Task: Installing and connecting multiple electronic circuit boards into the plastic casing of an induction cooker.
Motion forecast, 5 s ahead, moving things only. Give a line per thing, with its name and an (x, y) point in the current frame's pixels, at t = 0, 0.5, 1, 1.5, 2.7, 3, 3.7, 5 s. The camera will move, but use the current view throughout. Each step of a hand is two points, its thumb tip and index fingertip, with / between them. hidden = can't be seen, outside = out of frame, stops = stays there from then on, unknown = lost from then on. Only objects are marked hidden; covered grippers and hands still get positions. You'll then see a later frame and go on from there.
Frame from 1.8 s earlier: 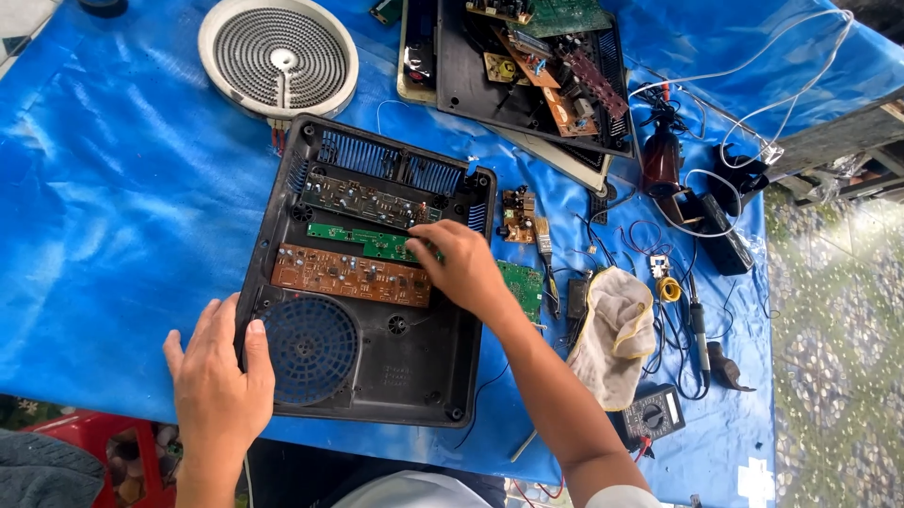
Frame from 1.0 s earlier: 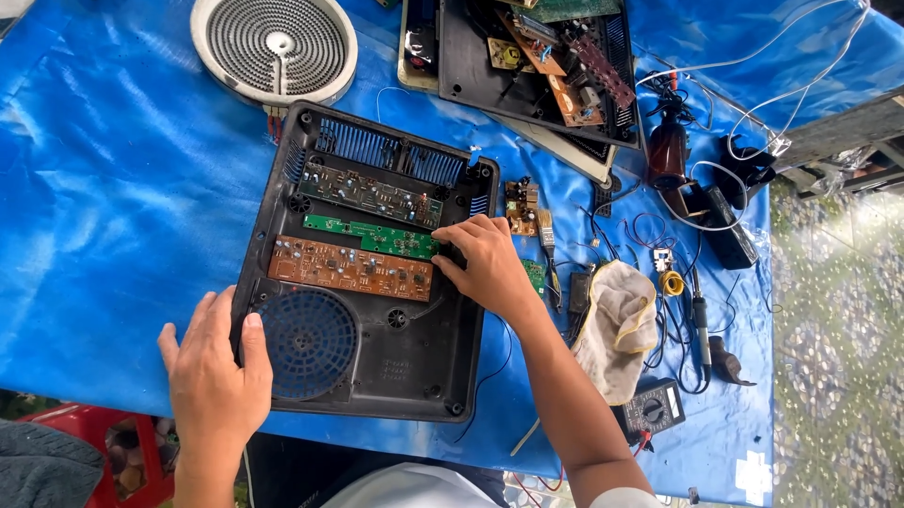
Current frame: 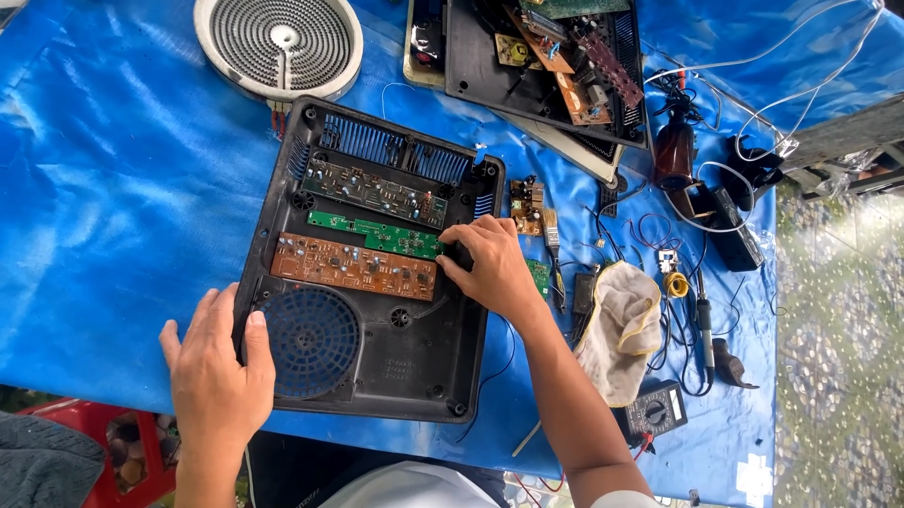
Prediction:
right hand: (439, 259)/(442, 241) (440, 260)/(443, 242) (440, 258)/(442, 239) (440, 259)/(445, 241) (419, 292)/(419, 265) (423, 290)/(420, 261) (424, 290)/(421, 262) (438, 244)/(437, 230)

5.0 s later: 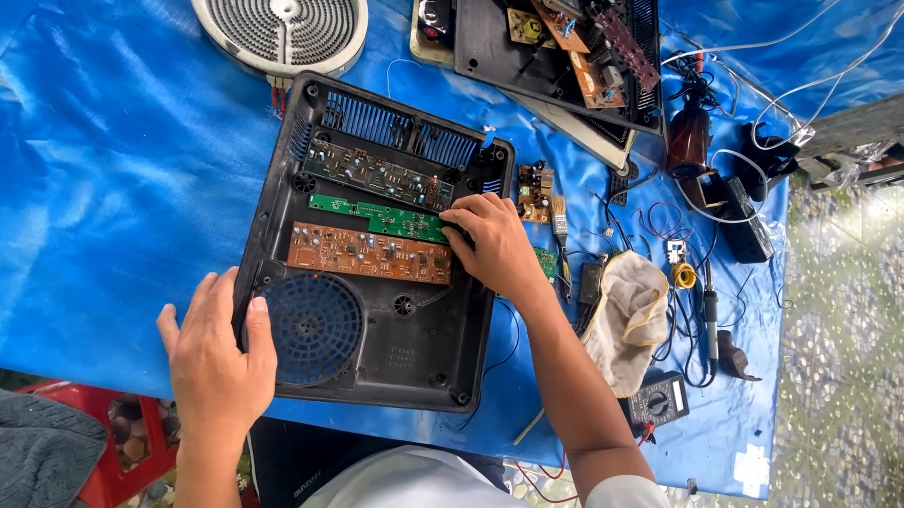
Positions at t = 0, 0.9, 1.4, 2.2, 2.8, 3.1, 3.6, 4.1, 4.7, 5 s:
right hand: (444, 230)/(443, 216) (440, 233)/(442, 220) (445, 215)/(448, 196) (446, 213)/(446, 194) (448, 212)/(447, 188) (447, 213)/(446, 187) (470, 212)/(467, 193) (447, 218)/(451, 198) (442, 231)/(447, 225) (441, 230)/(449, 230)

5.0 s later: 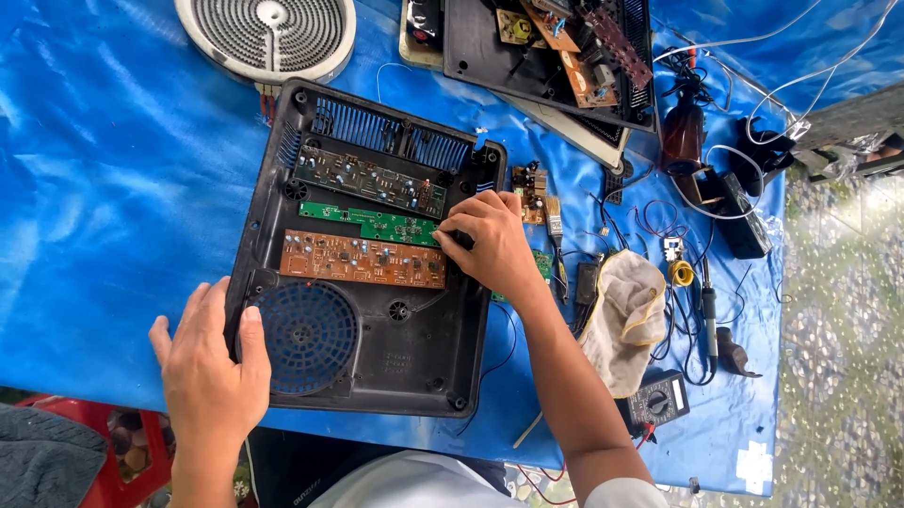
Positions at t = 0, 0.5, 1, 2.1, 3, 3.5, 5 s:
right hand: (434, 234)/(442, 235) (435, 236)/(442, 236) (436, 237)/(443, 238) (436, 236)/(443, 237) (437, 236)/(441, 231) (441, 221)/(445, 213) (557, 284)/(560, 257)

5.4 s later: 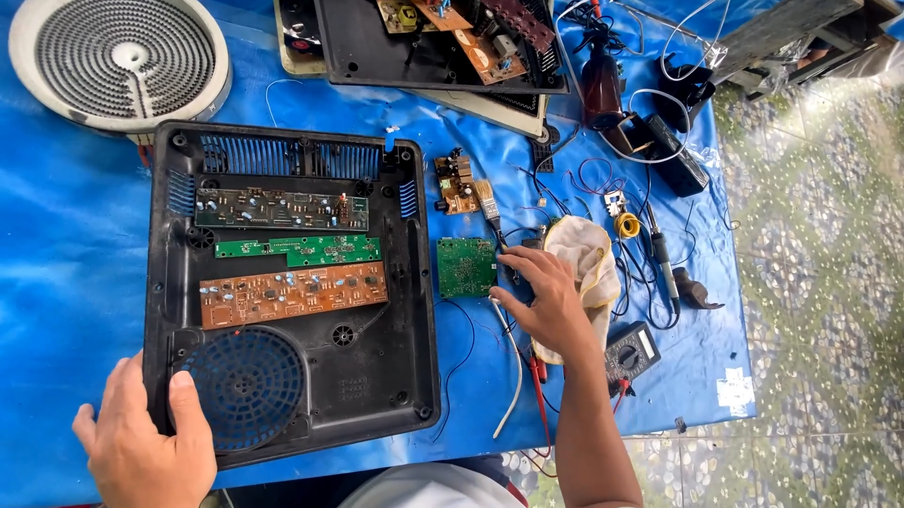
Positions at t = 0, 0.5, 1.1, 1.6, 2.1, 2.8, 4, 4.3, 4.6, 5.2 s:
square green circuit board: (466, 267) (467, 270) (493, 279) (434, 364) (426, 367) (420, 369) (412, 373) (411, 375) (413, 375) (400, 370)
left hand: (177, 377)/(152, 354) (178, 380)/(155, 358) (164, 390)/(122, 365) (424, 376)/(424, 361) (392, 361)/(427, 353) (409, 377)/(420, 379) (417, 382)/(417, 380) (408, 377)/(415, 382) (399, 373)/(421, 384) (387, 370)/(409, 380)
right hand: (492, 291)/(498, 257) (472, 301)/(479, 237) (496, 312)/(519, 246) (451, 398)/(461, 306) (480, 334)/(466, 302) (446, 338)/(447, 334) (438, 332)/(439, 334) (447, 329)/(450, 331) (474, 321)/(468, 325) (445, 327)/(445, 318)

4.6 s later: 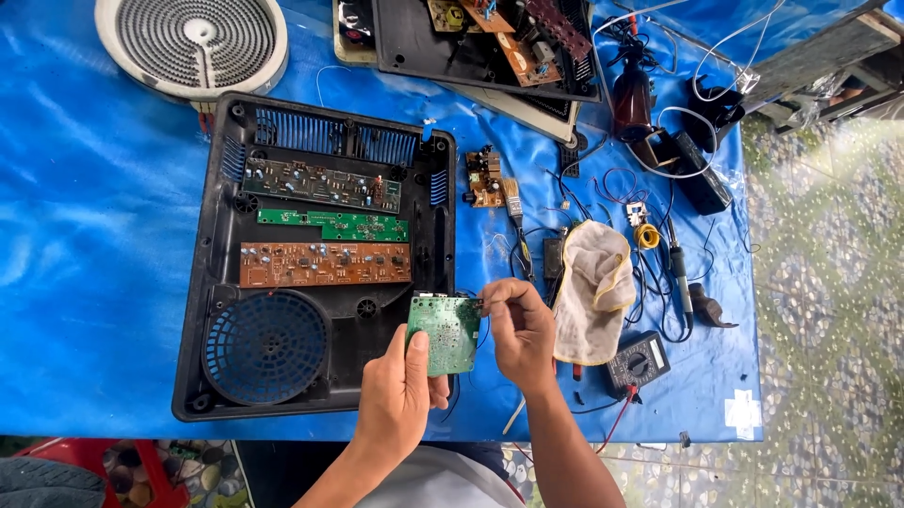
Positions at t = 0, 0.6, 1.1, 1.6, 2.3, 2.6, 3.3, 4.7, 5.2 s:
square green circuit board: (442, 333) (431, 328) (437, 327) (412, 317) (413, 314) (418, 316) (432, 340) (418, 351) (422, 346)
left hand: (423, 340)/(441, 355) (412, 336)/(430, 351) (416, 332)/(437, 349) (385, 324)/(417, 328) (380, 319)/(416, 331) (387, 320)/(426, 328) (411, 335)/(424, 373) (381, 368)/(405, 355) (409, 372)/(411, 355)
right hand: (497, 301)/(491, 303) (470, 302)/(471, 293) (483, 302)/(481, 297) (512, 276)/(510, 269) (462, 350)/(459, 343) (470, 323)/(469, 322) (472, 320)/(464, 318) (439, 313)/(437, 308) (432, 316)/(436, 306)

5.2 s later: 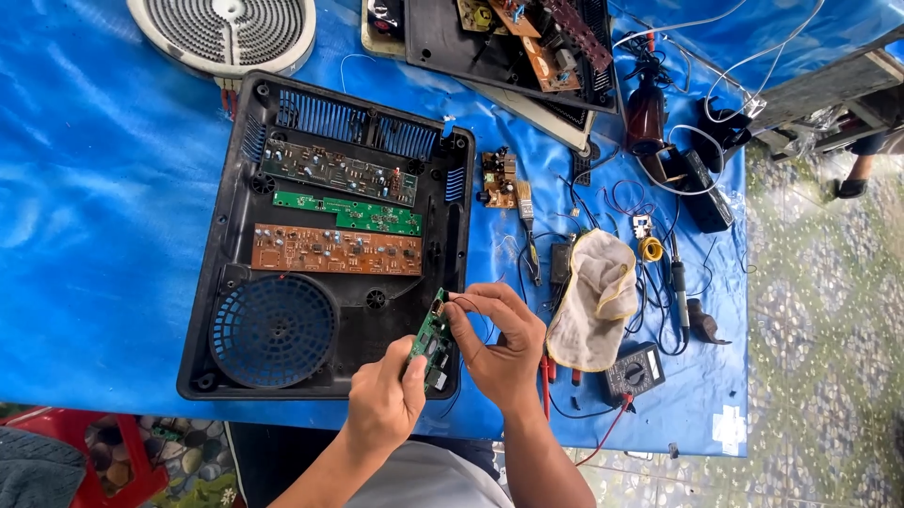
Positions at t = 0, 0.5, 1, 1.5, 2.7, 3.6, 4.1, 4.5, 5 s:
square green circuit board: (434, 340) (443, 352) (457, 395) (377, 361) (345, 360) (372, 378) (373, 345) stops
small black component with thin wire: hidden hidden (513, 281) (570, 308) (679, 440) hidden hidden hidden hidden
left hand: (418, 365)/(420, 348) (398, 342)/(419, 362) (402, 376)/(433, 387) (311, 348)/(357, 362) (285, 338)/(317, 367) (316, 337)/(365, 363) (126, 332)/(166, 314) (147, 317)/(167, 315) (177, 313)/(199, 342)
right hand: (449, 310)/(454, 301) (482, 304)/(470, 307) (519, 276)/(512, 283) (577, 313)/(578, 306) (685, 451)/(683, 430) (396, 411)/(396, 320) (387, 395)/(399, 307) (393, 384)/(395, 304) (407, 385)/(398, 308)

